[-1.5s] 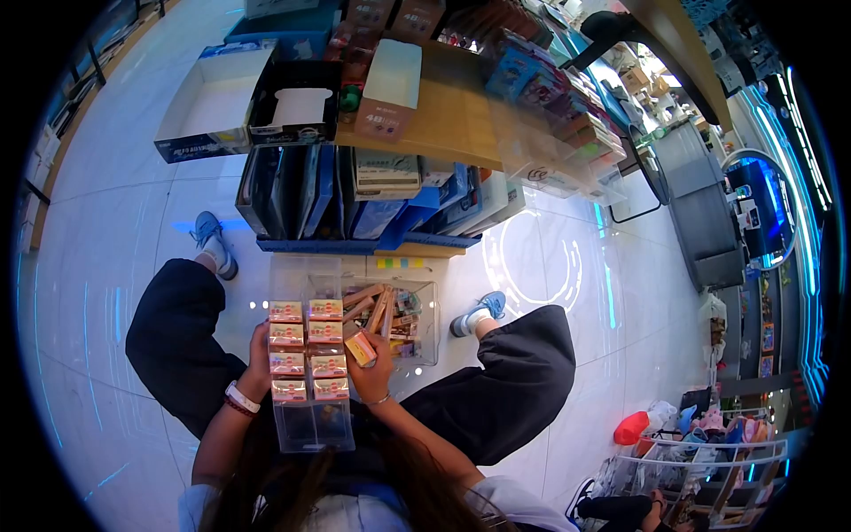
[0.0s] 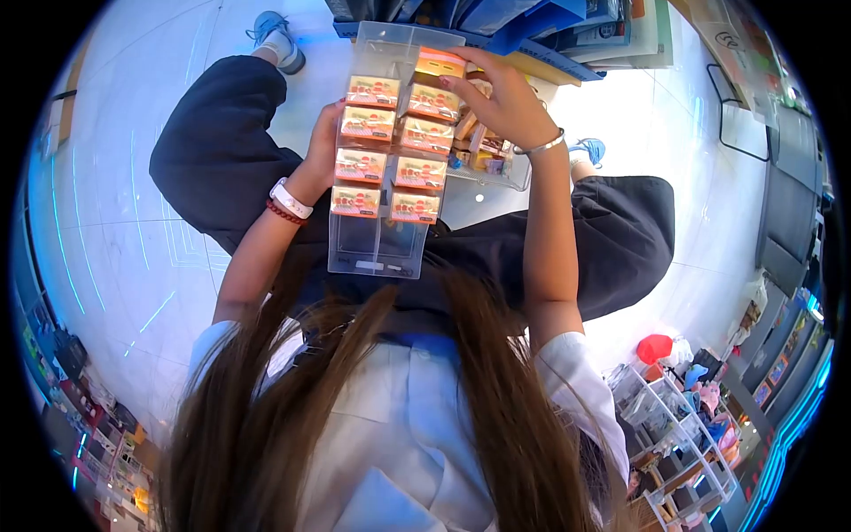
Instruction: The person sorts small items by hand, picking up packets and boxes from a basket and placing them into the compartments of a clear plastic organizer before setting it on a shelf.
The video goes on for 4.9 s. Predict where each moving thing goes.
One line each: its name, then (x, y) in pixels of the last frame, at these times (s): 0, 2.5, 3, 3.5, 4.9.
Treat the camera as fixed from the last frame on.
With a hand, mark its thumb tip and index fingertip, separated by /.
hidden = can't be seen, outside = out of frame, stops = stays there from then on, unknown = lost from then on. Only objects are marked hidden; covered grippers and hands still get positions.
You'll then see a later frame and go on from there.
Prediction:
small box with orange-yellow top: (440, 64) hidden (460, 82) (459, 84) hidden
small yellow and red box: hidden (538, 147) (538, 78) (530, 41) (472, 52)
small yellow and red box: (372, 92) hidden (395, 96) stops
small yellow and red box: (367, 124) hidden (386, 126) (386, 129) (391, 134)
small yellow and red box: (360, 166) hidden (376, 163) stops
right hand: (448, 80)/(452, 49) (552, 136)/(538, 110) (564, 74)/(546, 52) (533, 59)/(549, 13) (410, 111)/(398, 82)

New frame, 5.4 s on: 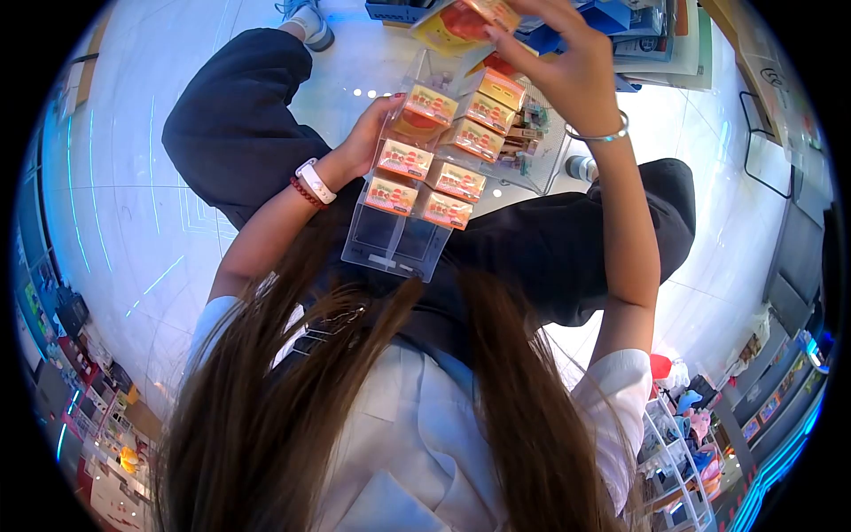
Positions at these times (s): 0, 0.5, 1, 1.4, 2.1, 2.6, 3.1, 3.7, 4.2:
small yellow and red box: (428, 109) (427, 106) (425, 107) (456, 42) (443, 54) (444, 58) (443, 53) stops
small yellow and red box: (404, 160) (404, 162) (404, 162) (403, 159) (402, 156) (402, 155) (436, 89) (426, 90) (418, 85)
left hand: (400, 94)/(432, 103) (399, 92)/(434, 100) (399, 93)/(434, 101) (400, 93)/(435, 98) (396, 92)/(432, 93) (395, 90)/(427, 92) (389, 88)/(422, 93) (379, 77)/(422, 92) (389, 87)/(424, 96)
right hand: (498, 34)/outside (485, 47)/(488, 14) (443, 99)/(452, 64) (470, 56)/(506, 34) (412, 163)/(423, 126) (409, 172)/(420, 134) (453, 117)/(463, 76) (450, 110)/(450, 71) (428, 109)/(423, 62)

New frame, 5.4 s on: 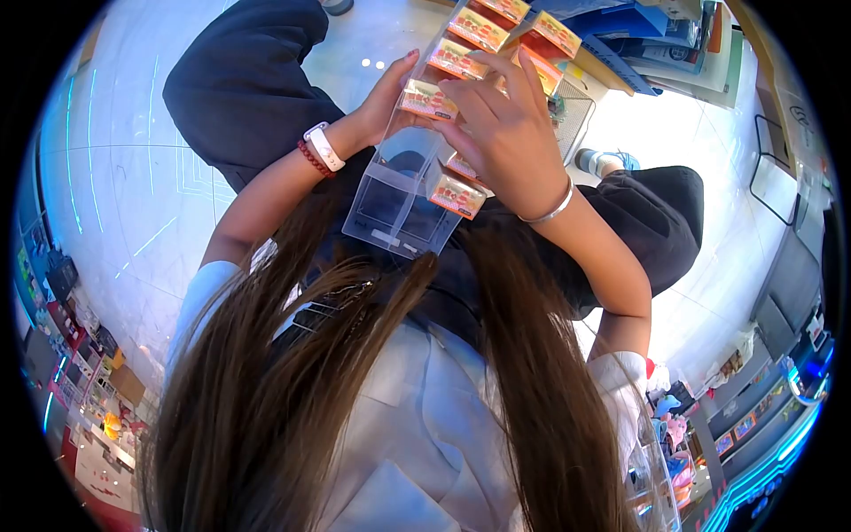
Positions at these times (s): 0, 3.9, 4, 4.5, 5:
clear plastic compartment organizer: (436, 130) (393, 109) (394, 109) (391, 108) (388, 104)
small yellow and red box: (477, 29) outside outside outside outside
small yellow and red box: (456, 60) (374, 15) (375, 14) (368, 15) (367, 13)
small yellow and red box: (429, 100) (366, 50) (367, 49) (361, 50) (358, 48)
left hand: (412, 50)/(455, 61) (352, 40)/(386, 35) (353, 40)/(386, 33) (348, 42)/(378, 35) (353, 48)/(378, 35)
right hand: (448, 123)/(449, 82) (498, 130)/(504, 130) (490, 127)/(497, 126) (471, 137)/(476, 128) (465, 142)/(478, 133)

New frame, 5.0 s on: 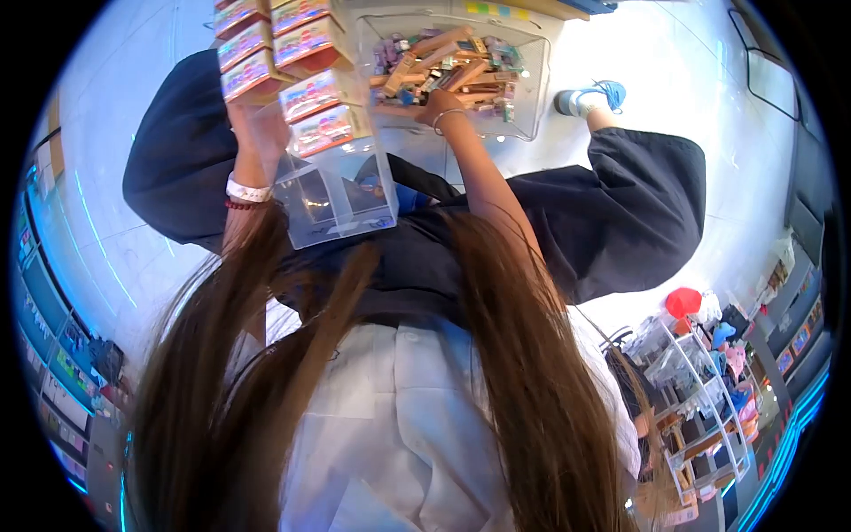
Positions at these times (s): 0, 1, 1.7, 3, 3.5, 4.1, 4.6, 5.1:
clear plastic compartment organizer: (300, 113) (316, 110) (322, 120) (327, 111) (334, 112) (499, 118) hidden hidden
small box with orange-yellow top: hidden outside (330, 21) (338, 18) (351, 18) (610, 20) hidden hidden
small yellow and red box: hidden outside (273, 2) outside outside outside hidden hidden
small yellow and red box: (239, 16) (263, 16) (268, 38) (276, 22) (289, 27) outside hidden hidden
small yellow and red box: (245, 45) (268, 49) (269, 71) (274, 63) (289, 62) (483, 18) hidden hidden
small yellow and red box: (251, 77) (272, 80) (271, 108) (274, 99) (287, 98) (460, 77) hidden hidden
left hand: (242, 81)/(268, 56) (250, 79)/(283, 55) (266, 88)/(295, 66) (293, 77)/(326, 64) (313, 71)/(348, 62) (426, 23)/(486, 33) unknown
right hand: (420, 117)/(433, 104) (454, 75)/(471, 75) (452, 64)/(454, 66) (438, 79)/(453, 68) (474, 54)/(470, 69) (622, 201)/(581, 139) (745, 355)/(718, 188) (791, 274)/(736, 119)

